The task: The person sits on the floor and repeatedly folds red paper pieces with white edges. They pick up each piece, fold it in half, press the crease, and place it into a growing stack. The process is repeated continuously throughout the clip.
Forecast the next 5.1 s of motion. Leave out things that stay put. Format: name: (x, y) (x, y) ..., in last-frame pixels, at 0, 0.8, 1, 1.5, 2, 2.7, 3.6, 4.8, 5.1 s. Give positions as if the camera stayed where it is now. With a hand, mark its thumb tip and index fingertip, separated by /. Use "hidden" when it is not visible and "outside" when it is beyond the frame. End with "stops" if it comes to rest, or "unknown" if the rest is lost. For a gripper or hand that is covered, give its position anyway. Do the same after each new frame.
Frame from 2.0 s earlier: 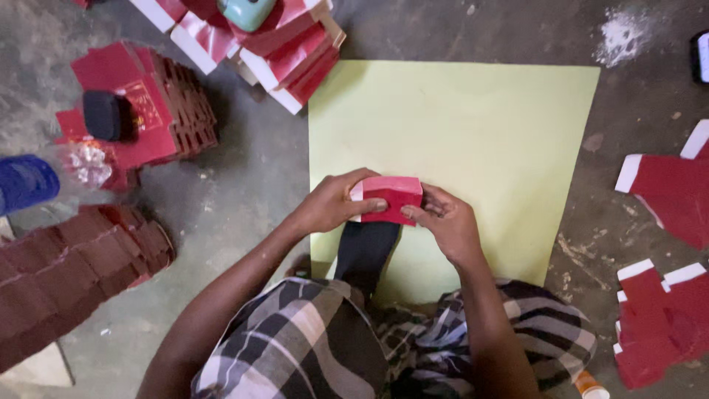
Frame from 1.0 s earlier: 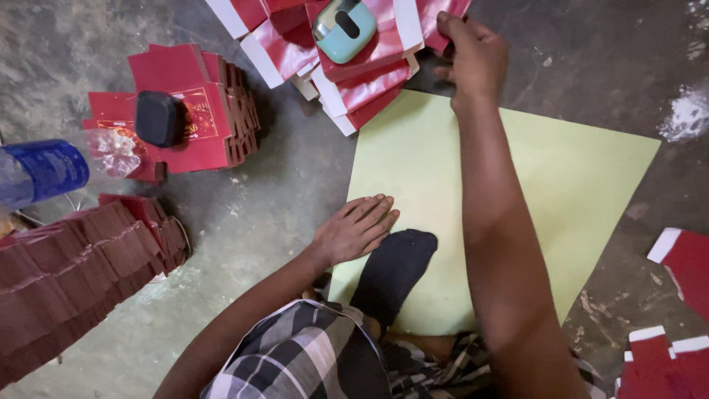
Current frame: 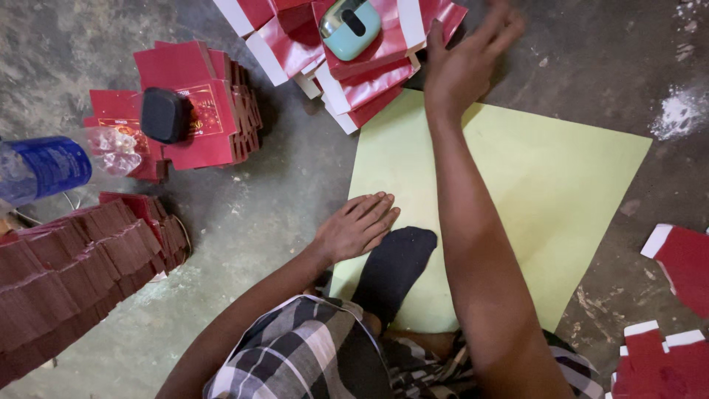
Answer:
stack of red paper pieces with white tabs: hidden hidden hidden (690, 326) (690, 326) (686, 347) outside (643, 376) (633, 384)
left hand: (383, 233)/(395, 208) (380, 234)/(393, 208) (383, 233)/(398, 210) (399, 228)/(407, 213) (660, 367)/(663, 361) (701, 356)/outside outside outside outside
right hand: (439, 26)/(492, 0) (462, 55)/(483, 41) (475, 168)/(488, 159) (628, 362)/(635, 359) outside outside outside outside outside

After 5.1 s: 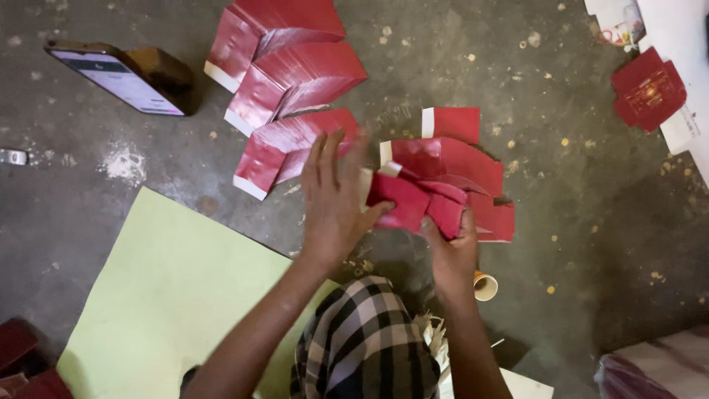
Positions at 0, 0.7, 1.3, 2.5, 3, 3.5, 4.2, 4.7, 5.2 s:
stack of red paper pieces with white tabs: (412, 203) (329, 227) (238, 392) (206, 372) outside (227, 385) (201, 390) (227, 372) (220, 375)
left hand: (386, 201)/(358, 140) (315, 242)/(314, 210) outside outside outside outside outside outside outside
right hand: (429, 216)/(448, 191) (461, 131)/(472, 92) outside/(208, 387) outside outside outside outside/(156, 393) outside/(223, 363) outside/(168, 385)

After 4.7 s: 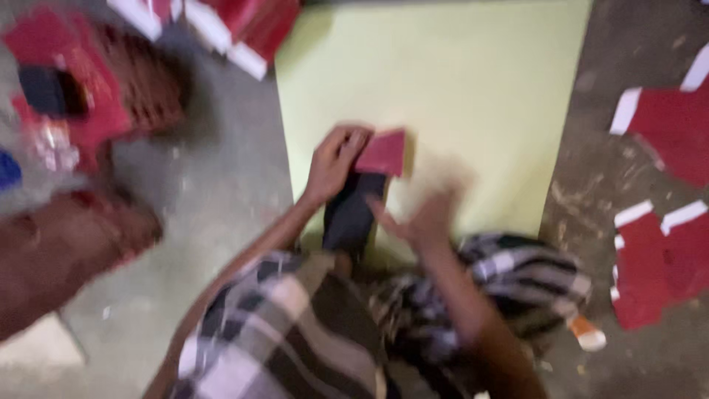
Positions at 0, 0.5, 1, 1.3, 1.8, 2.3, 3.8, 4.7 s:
stack of red paper pieces with white tabs: (382, 153) (385, 150) (380, 150) (381, 158) (403, 175) (372, 163) (396, 143) (366, 199)
left hand: (357, 141)/(364, 137) (365, 143)/(369, 133) (354, 142)/(363, 142) (373, 171)/(366, 151) (403, 202)/(390, 179) (364, 175)/(367, 147) (388, 155)/(378, 126) (348, 211)/(366, 175)
right hand: (374, 204)/(432, 162) (385, 163)/(417, 126) (410, 153)/(417, 123) (439, 146)/(398, 138) (439, 118)/(409, 156) (378, 202)/(419, 168) (438, 131)/(411, 123) (388, 209)/(420, 146)

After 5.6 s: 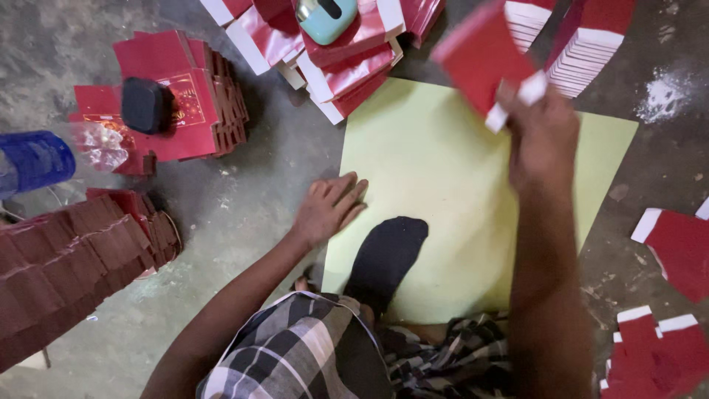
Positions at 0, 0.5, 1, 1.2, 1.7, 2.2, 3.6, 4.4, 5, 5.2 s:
stack of red paper pieces with white tabs: (487, 61) outside (447, 9) (421, 11) (408, 10) (416, 2) stops
thick stack of red paper pieces with white edges: (587, 47) (587, 47) (587, 47) (587, 47) (587, 47) (587, 47) (587, 47) (569, 62) (656, 155) (558, 207)
right hand: (506, 90)/(515, 66) outside (443, 2)/outside (427, 1)/outside outside (443, 49)/(480, 10) (465, 218)/(465, 209) (462, 213)/(462, 203) (446, 220)/(446, 212) (487, 278)/(493, 266)

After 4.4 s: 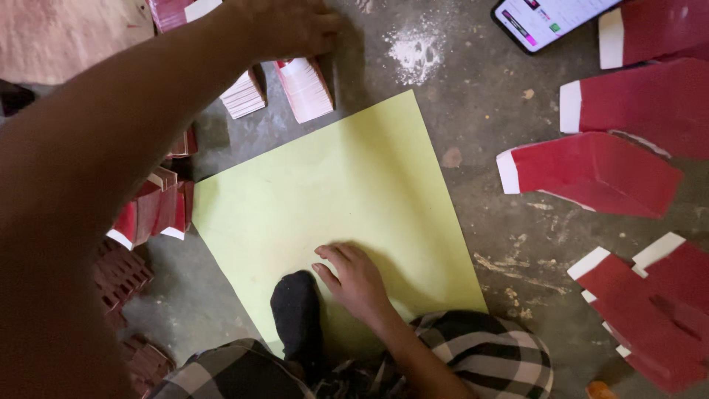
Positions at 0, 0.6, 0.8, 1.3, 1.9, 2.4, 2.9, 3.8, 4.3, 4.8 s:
thick stack of red paper pieces with white edges: (304, 80) (272, 201) (195, 310) (205, 323) (226, 282) (180, 371) (209, 384) (240, 334) (244, 335) (261, 314)
left hand: (294, 41)/(322, 39) (244, 195)/(230, 181) (214, 313)/(192, 292) (232, 312)/(228, 290) (236, 316)/(234, 292) (207, 363)/(206, 325) (232, 374)/(245, 345) (252, 340)/(270, 316) (255, 336)/(271, 314) (252, 312)/(264, 287)
right hand: (314, 263)/(319, 250) (316, 271)/(323, 258) (365, 318)/(373, 299) outside outside outside (263, 355)/(270, 343) (278, 321)/(293, 312) (268, 329)/(284, 320) (290, 304)/(299, 296)

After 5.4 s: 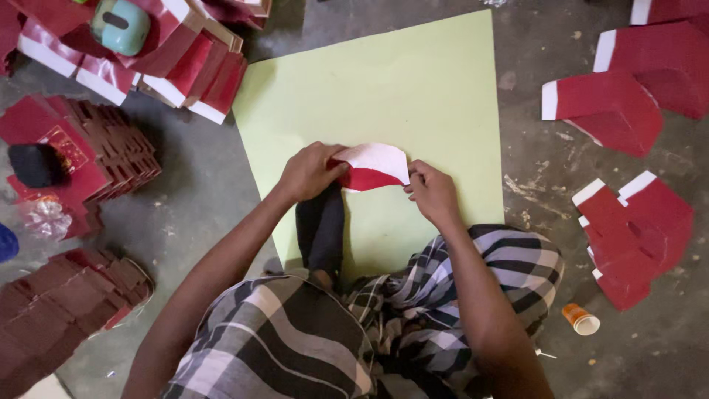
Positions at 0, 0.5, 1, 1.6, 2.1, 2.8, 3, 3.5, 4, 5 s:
thick stack of red paper pieces with white edges: (371, 167) (353, 171) (357, 172) (359, 169) (358, 173) (357, 184) (359, 184) (362, 182) (361, 182) (356, 179)
left hand: (346, 167)/(349, 146) (347, 201)/(352, 161) (352, 200)/(353, 160) (357, 203)/(354, 162) (357, 204)/(352, 163) (352, 218)/(351, 177) (351, 217)/(353, 176) (358, 214)/(355, 174) stops
right hand: (414, 171)/(406, 172) (400, 145)/(398, 145) (399, 146)/(400, 145) (393, 151)/(396, 148) (398, 169)/(408, 151) (391, 166)/(390, 159) (394, 168)/(397, 162) (389, 167)/(394, 158) (390, 166)/(394, 157) (386, 161)/(391, 153)

